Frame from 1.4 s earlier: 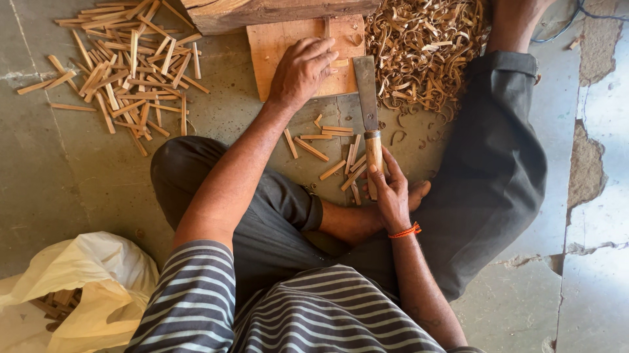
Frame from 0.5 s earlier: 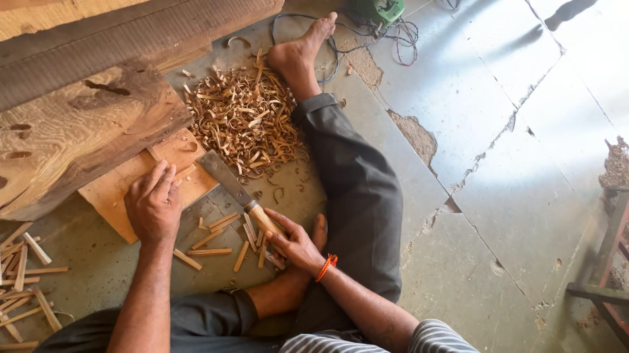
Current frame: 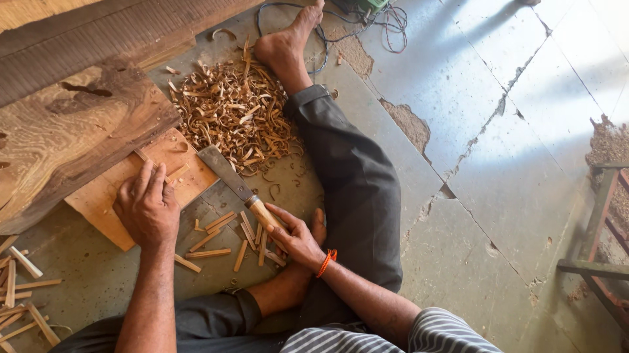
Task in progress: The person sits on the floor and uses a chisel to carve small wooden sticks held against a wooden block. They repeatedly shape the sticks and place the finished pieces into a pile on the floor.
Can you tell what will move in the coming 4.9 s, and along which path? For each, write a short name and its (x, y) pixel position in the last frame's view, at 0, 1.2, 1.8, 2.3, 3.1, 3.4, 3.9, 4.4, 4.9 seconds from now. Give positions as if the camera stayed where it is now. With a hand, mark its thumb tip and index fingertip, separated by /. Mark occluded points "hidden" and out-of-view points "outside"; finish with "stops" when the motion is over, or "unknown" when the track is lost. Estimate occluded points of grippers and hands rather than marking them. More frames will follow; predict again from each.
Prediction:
wooden-handled chisel: (250, 200) (219, 229) (200, 218) (185, 202) (232, 211) (228, 223) (207, 218) (223, 184) (226, 221)
small wooden stick: (146, 162) (140, 175) (138, 175) (137, 165) (146, 172) stops
left hand: (174, 179)/(162, 168) (160, 187)/(165, 192) (160, 191)/(167, 184) (162, 184)/(165, 180) (169, 186)/(154, 178) (162, 186)/(158, 180) (160, 187)/(161, 182) (173, 188)/(154, 174) (165, 189)/(150, 177)
right hand: (268, 225)/(266, 203) (246, 258)/(244, 232) (220, 239)/(216, 213) (215, 233)/(210, 208) (258, 238)/(253, 213) (253, 249)/(249, 225) (226, 240)/(223, 213) (243, 217)/(241, 192) (256, 247)/(249, 223)

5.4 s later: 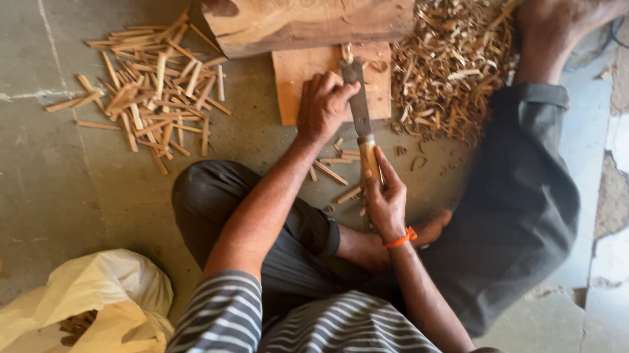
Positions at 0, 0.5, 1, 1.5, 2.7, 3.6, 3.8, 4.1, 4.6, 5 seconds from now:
wooden-handled chisel: (365, 136) (360, 112) (393, 150) (366, 140) (398, 150) (357, 125) (365, 150) (355, 117) (388, 157) (384, 158)
left hand: (349, 89)/(351, 88) (346, 89)/(352, 78) (350, 92)/(346, 79) (343, 89)/(348, 83) (349, 93)/(342, 75) (340, 90)/(346, 83) (339, 89)/(346, 87) (337, 91)/(344, 71) (349, 92)/(340, 74) (347, 94)/(345, 77)
right hand: (366, 169)/(376, 144) (367, 157)/(374, 134) (394, 193)/(406, 167) (372, 183)/(380, 158) (398, 191)/(407, 165) (362, 156)/(370, 133) (369, 177)/(376, 151) (363, 157)/(371, 135) (391, 198)/(399, 173) (390, 199)/(397, 175)

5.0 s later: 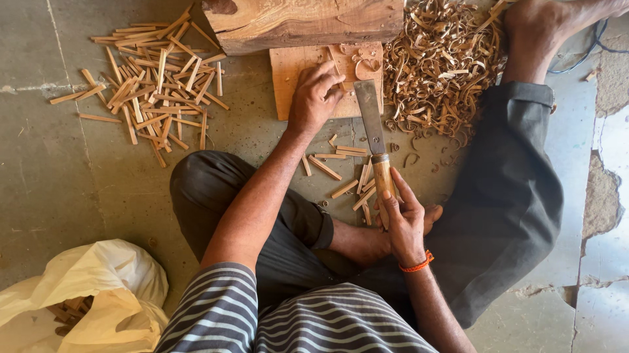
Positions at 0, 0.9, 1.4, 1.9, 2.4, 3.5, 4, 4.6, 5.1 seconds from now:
wooden-handled chisel: (379, 155) (365, 149) (360, 134) (355, 121) (433, 130) (362, 179) (355, 164) (364, 162) (458, 171)
small wooden stick: (336, 68) (336, 67) (334, 63) (328, 66) (322, 70) (294, 127) (277, 99) (201, 81) hidden
left hand: (344, 95)/(341, 78) (341, 88)/(343, 85) (340, 90)/(342, 88) (339, 93)/(342, 85) (315, 77)/(311, 75) (283, 125)/(281, 119) (258, 103)/(255, 96) (209, 96)/(218, 92) (264, 117)/(263, 115)
right hand: (385, 194)/(392, 171) (369, 181)/(378, 158) (366, 165)/(373, 141) (363, 155)/(369, 134) (420, 167)/(438, 146) (367, 209)/(372, 185) (363, 196)/(370, 171) (374, 191)/(380, 167) (429, 199)/(431, 190)

